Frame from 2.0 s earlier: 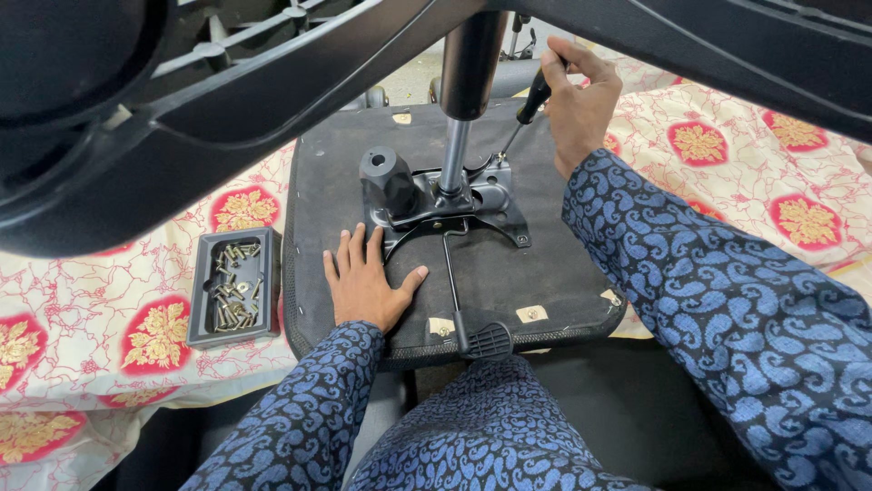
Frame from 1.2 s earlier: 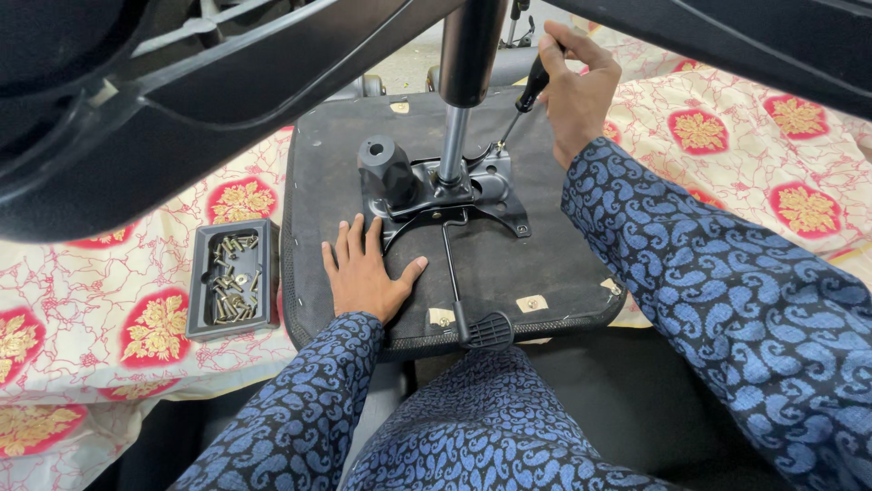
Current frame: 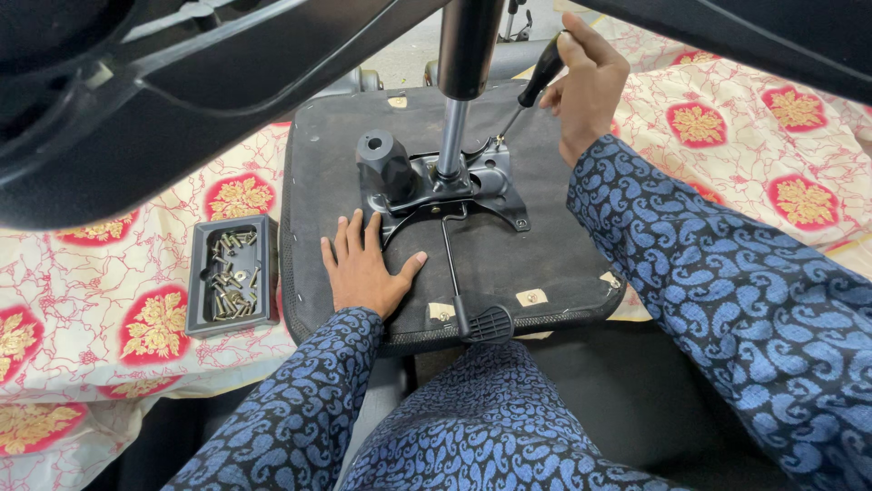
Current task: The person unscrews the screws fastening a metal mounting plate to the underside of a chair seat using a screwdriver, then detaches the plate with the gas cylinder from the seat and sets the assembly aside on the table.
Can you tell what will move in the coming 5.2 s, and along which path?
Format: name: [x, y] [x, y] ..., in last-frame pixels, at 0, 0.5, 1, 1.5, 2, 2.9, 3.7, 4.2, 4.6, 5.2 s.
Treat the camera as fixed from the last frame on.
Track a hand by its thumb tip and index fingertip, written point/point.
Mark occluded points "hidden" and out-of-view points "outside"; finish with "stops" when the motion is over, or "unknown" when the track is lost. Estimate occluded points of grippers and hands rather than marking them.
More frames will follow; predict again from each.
black-handled screwdriver: [531, 90] [533, 91] [533, 91] [531, 90] [530, 92] [533, 90] [533, 95] [541, 99] [598, 125] [639, 193]
right hand: [565, 41]/[565, 17] [568, 39]/[564, 18] [567, 41]/[566, 22] [563, 32]/[564, 15] [560, 36]/[562, 19] [561, 39]/[566, 14] [558, 46]/[560, 28] [562, 54]/[570, 28] [661, 113]/[660, 107] [642, 234]/[657, 238]

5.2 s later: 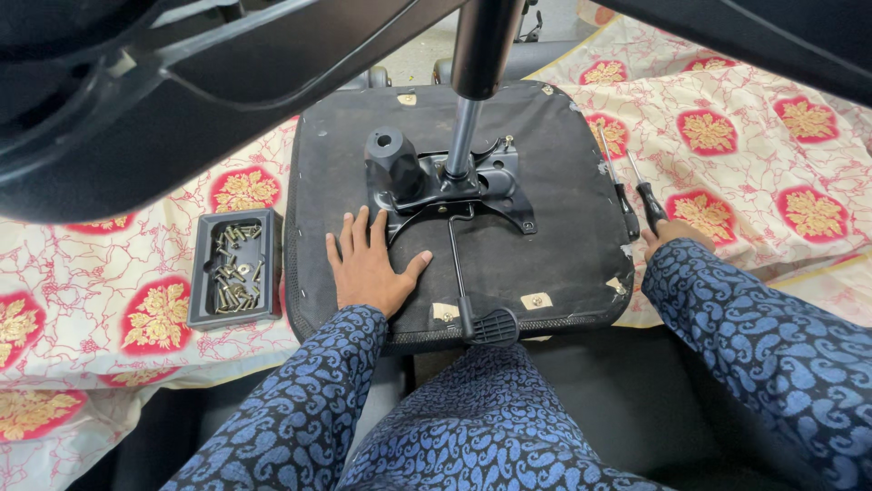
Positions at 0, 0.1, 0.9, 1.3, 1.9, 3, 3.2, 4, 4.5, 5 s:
black-handled screwdriver: [647, 195] [644, 195] [621, 156] stops
right hand: [649, 236]/[664, 242] [647, 235]/[657, 237] [512, 144]/[523, 131] [502, 141]/[507, 135] [505, 141]/[509, 133] [507, 141]/[501, 134] stops

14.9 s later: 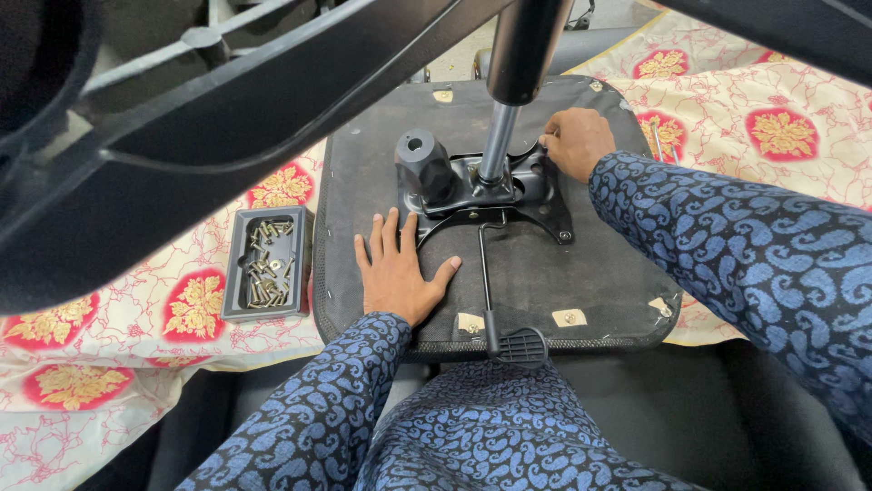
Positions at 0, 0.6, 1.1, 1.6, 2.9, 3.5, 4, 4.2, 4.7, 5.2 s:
metal screw: [544, 139] [545, 136] [545, 136] [544, 138] [543, 139] [542, 140] [547, 139] [548, 143] [554, 135] [519, 205]
right hand: [546, 138]/[548, 134] [547, 139]/[544, 135] [549, 137]/[544, 134] [547, 139]/[544, 135] [546, 142]/[549, 140] [546, 142]/[549, 141] [554, 145]/[549, 139] [552, 144]/[551, 141] [557, 145]/[554, 139] [537, 202]/[529, 202]

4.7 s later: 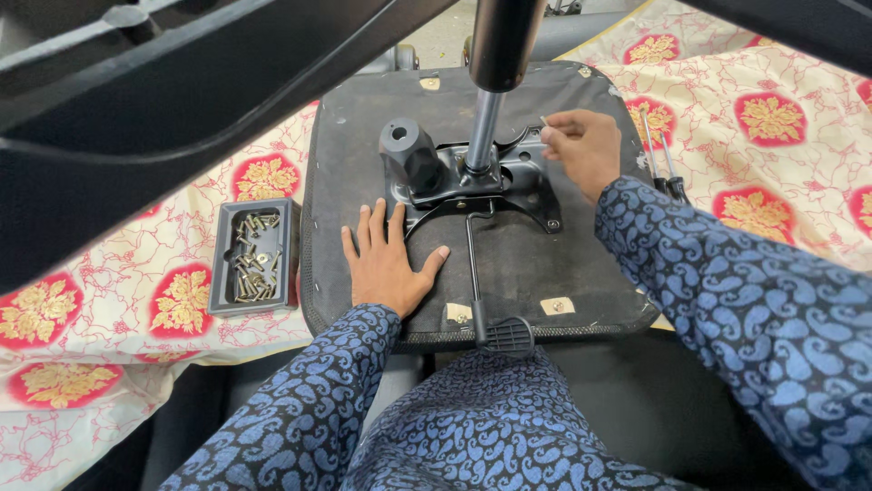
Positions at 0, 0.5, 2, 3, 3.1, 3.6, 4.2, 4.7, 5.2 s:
metal screw: [544, 123] [509, 195] hidden hidden hidden hidden hidden hidden hidden
metal mounting plate with gas cylinder and chair base: [471, 177] [471, 177] [471, 177] [465, 179] [466, 180] [465, 177] [498, 183] [517, 179] [521, 180]
right hand: [547, 133]/[544, 127] [527, 191]/[519, 192] [504, 224]/[503, 215] [479, 120]/[497, 123] [479, 119]/[497, 123] [484, 112]/[504, 113] [503, 101]/[521, 97] [515, 93]/[536, 89] [516, 97]/[539, 82]

